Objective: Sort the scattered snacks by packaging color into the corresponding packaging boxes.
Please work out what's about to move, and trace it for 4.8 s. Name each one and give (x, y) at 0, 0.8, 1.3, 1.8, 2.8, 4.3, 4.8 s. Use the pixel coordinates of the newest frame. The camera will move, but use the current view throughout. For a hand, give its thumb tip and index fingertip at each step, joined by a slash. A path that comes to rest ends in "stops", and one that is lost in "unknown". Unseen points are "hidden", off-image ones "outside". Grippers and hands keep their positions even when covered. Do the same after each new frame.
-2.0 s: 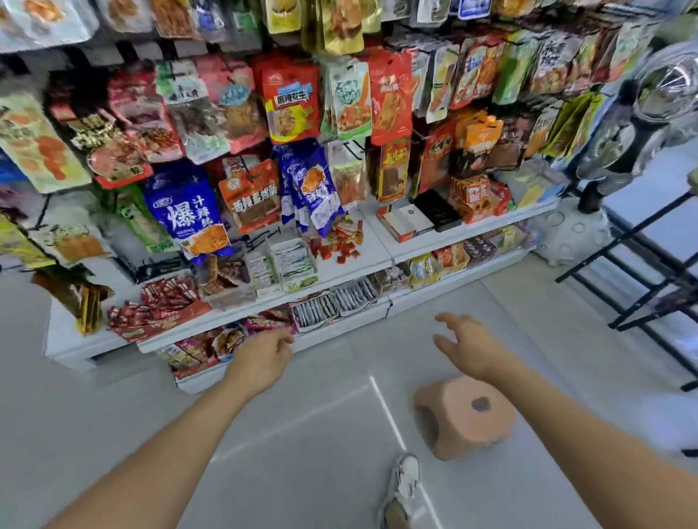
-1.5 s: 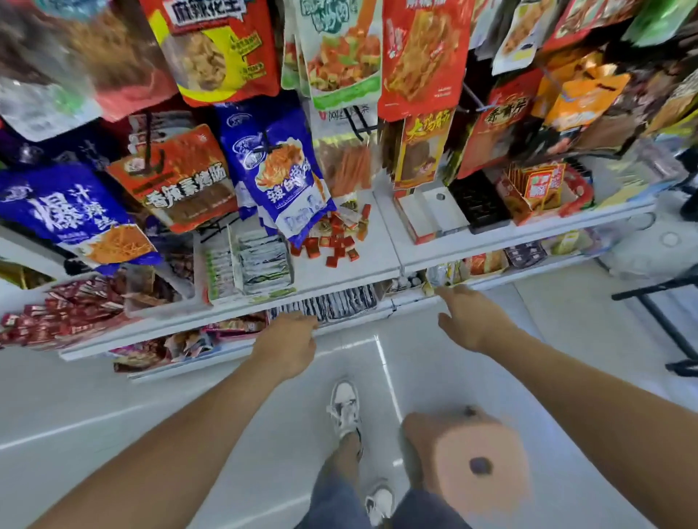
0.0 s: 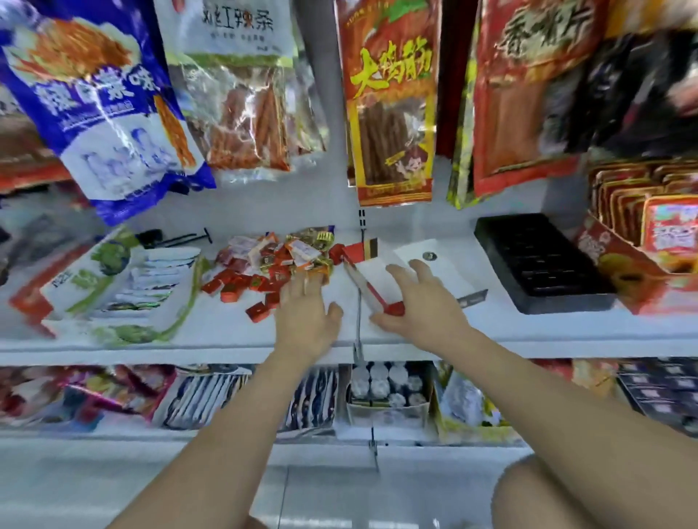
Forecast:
red-ended narrow cardboard box: (373, 280) (372, 279) (368, 270) (344, 279) (357, 291) stops
white cardboard box with dark brown front: (445, 275) (445, 275) (445, 275) (445, 275) (445, 275) (424, 269) (425, 273)
orange-gold foil chocolate: hidden hidden hidden hidden (267, 274) (325, 298) (350, 277)
gold foil chocolate: hidden hidden hidden hidden (318, 271) (454, 260) (446, 271)
left hand: (332, 302)/(319, 280) (359, 278)/(352, 252) (313, 292)/(299, 257) (321, 283)/(323, 248) (276, 286)/(270, 272) (347, 301)/(345, 298) (363, 275)/(361, 268)
right hand: (371, 316)/(390, 265) (404, 306)/(384, 269) (364, 301)/(370, 301) (327, 311)/(316, 310) (312, 266)/(311, 261) (424, 255)/(433, 260) (420, 279)/(427, 266)

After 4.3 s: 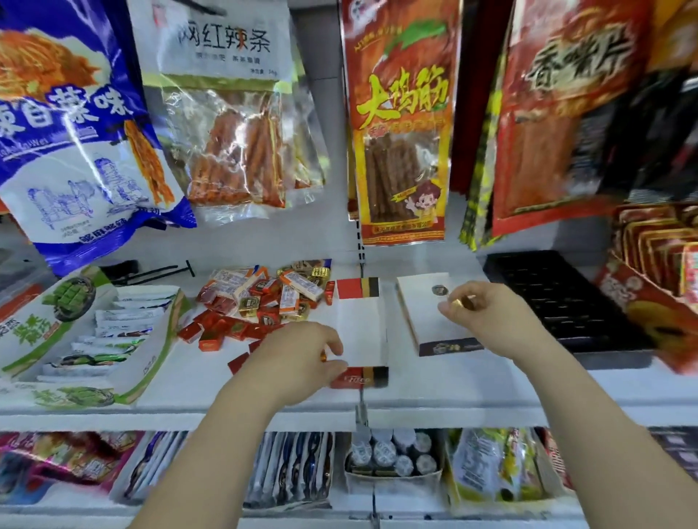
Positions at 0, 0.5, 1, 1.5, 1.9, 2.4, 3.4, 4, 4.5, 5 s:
orange-gold foil chocolate: (324, 354) (353, 328) (343, 340) stops
gold foil chocolate: (467, 301) (458, 313) (375, 340) (370, 338) (366, 336) stops
handful of red square candies: (249, 354) (249, 354) (261, 350) (272, 346) (286, 339) (227, 326) (466, 332) (451, 330) stops
left hand: (350, 356)/(346, 350) (368, 324)/(365, 313) (342, 326)/(347, 305) (295, 362)/(265, 320) (311, 344)/(288, 318) (246, 333)/(243, 326) (440, 327)/(447, 307) (390, 299)/(414, 277) (284, 331)/(282, 286) (256, 330)/(266, 331)
right hand: (438, 300)/(447, 304) (433, 327)/(440, 310) (367, 352)/(365, 327) (343, 364)/(345, 353) (338, 355)/(339, 328) (284, 331)/(258, 319) (465, 342)/(453, 337) (453, 290)/(433, 275) (299, 294)/(288, 267) (276, 304)/(282, 291)

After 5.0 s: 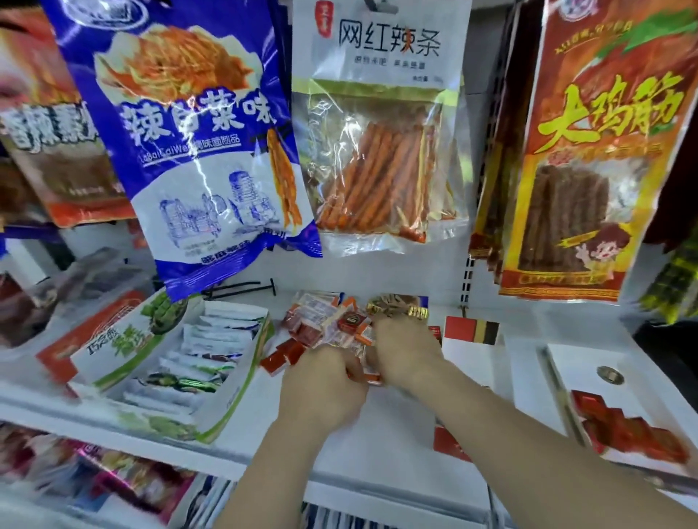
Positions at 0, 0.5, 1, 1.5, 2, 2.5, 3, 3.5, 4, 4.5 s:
black plastic tray: (676, 349) (676, 349) (676, 349) (676, 349) (676, 349) (676, 349) (676, 349) outside (619, 399) (652, 412)
bunch of white-and-orange snack packets: hidden hidden hidden hidden (403, 320) (398, 347) (576, 362) outside (658, 370) (647, 379)
left hand: (353, 376)/(361, 378) (327, 324)/(331, 293) (323, 335)/(338, 293) (336, 322)/(330, 308) (330, 305)/(337, 290) (396, 329)/(423, 342) (604, 375)/(619, 357) outside outside (697, 473)/(667, 422)
right hand: (373, 347)/(378, 330) (357, 373)/(373, 331) (360, 367)/(371, 335) (368, 311)/(375, 316) (406, 285)/(389, 308) (409, 283)/(402, 319) (598, 368)/(583, 337) outside (684, 386)/(676, 345) (643, 395)/(640, 346)

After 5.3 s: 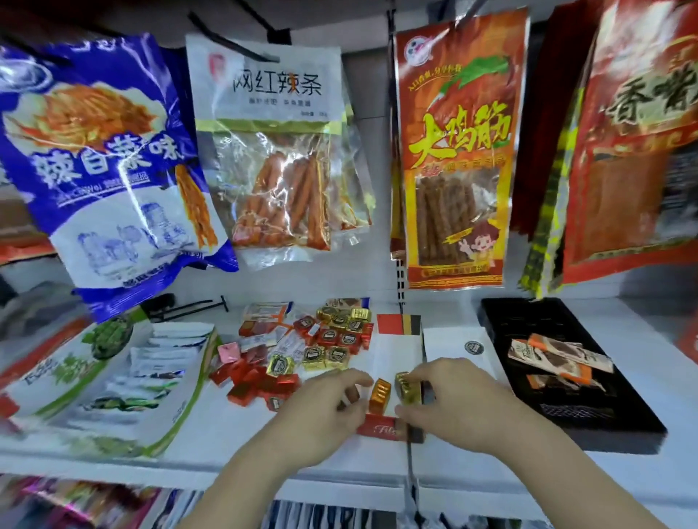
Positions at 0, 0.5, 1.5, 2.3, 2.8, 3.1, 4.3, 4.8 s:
red-ended narrow cardboard box: (393, 376) (388, 372) (389, 395) stops
pair of gold foil chocolates: (325, 357) (320, 353) (307, 344) (386, 371) (377, 394) stops
pair of red foil chocolates: hidden hidden hidden (369, 335) (366, 327) (369, 333) (388, 368) (378, 368)
left hand: (368, 393)/(380, 376) (362, 360)/(344, 313) (303, 316)/(326, 325) (343, 382)/(350, 346) (338, 403)/(350, 358) (340, 388)/(339, 364) (394, 377)/(378, 362) (331, 341)/(349, 308)
right hand: (393, 400)/(411, 398) (378, 378)/(367, 347) (329, 354)/(330, 307) (394, 385)/(385, 369) (359, 329)/(354, 314) (375, 328)/(371, 324) (388, 380)/(378, 340) (397, 338)/(392, 344)

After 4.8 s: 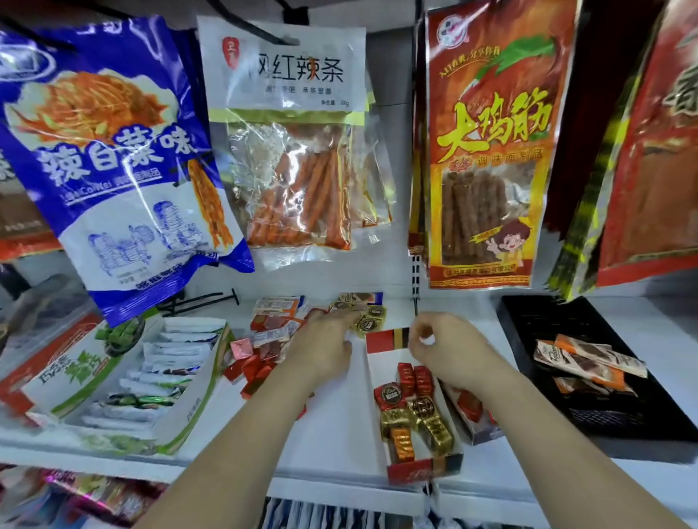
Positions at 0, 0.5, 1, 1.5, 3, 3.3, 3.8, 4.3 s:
red-ended narrow cardboard box: (411, 406) (411, 406) (411, 406) (411, 406) (388, 398) (363, 386) stops
white cardboard box with dark brown front: (474, 404) (474, 404) (474, 404) (474, 404) (474, 404) (474, 404) (474, 404) (501, 394)
handful of gold foil chocolates: (365, 317) (361, 316) (359, 306) (398, 342) (359, 336) stops
red square candy: hidden hidden hidden hidden (300, 394) (298, 392) (377, 362) (485, 358)
left hand: (344, 339)/(362, 304) (360, 340)/(363, 318) (355, 319)/(343, 302) (398, 339)/(400, 353) (277, 409)/(314, 366) (304, 409)/(309, 377) (404, 385)/(390, 335) (492, 448)/(481, 409)
right hand: (413, 338)/(409, 344) (376, 316)/(363, 305) (373, 305)/(378, 296) (410, 353)/(408, 342) (423, 364)/(410, 364) (386, 354)/(387, 347) (381, 372)/(372, 353) (481, 347)/(486, 354)

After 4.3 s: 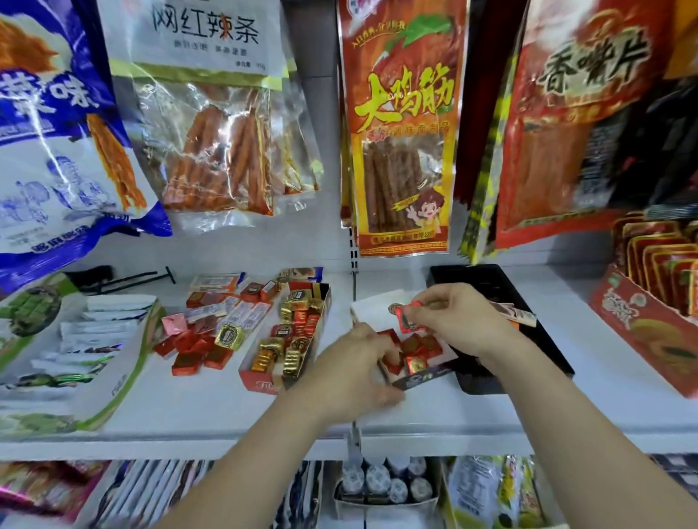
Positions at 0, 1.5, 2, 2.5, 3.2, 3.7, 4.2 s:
red-ended narrow cardboard box: (286, 338) (284, 340) (283, 337) (260, 333) stops
white cardboard box with dark brown front: (404, 338) (387, 346) stops
red square candy: (407, 317) (380, 328) stops
gold foil chocolate: (229, 336) (229, 336) (229, 336) (223, 338) (234, 355) (296, 324) hidden
small bunch of red square candies: (196, 358) (196, 358) (196, 358) (200, 352) (190, 371) (196, 369) (191, 358)
left hand: (406, 392)/(400, 361) (278, 338)/(286, 315) (180, 319)/(210, 292) (213, 368)/(212, 321) (188, 383)/(201, 359) (203, 379)/(209, 359) (202, 382)/(213, 339)
right hand: (400, 306)/(406, 313) (272, 385)/(278, 355) (313, 365)/(324, 361) (220, 362)/(203, 323) (226, 357)/(214, 341) (267, 333)/(273, 317) (246, 320)/(245, 312)

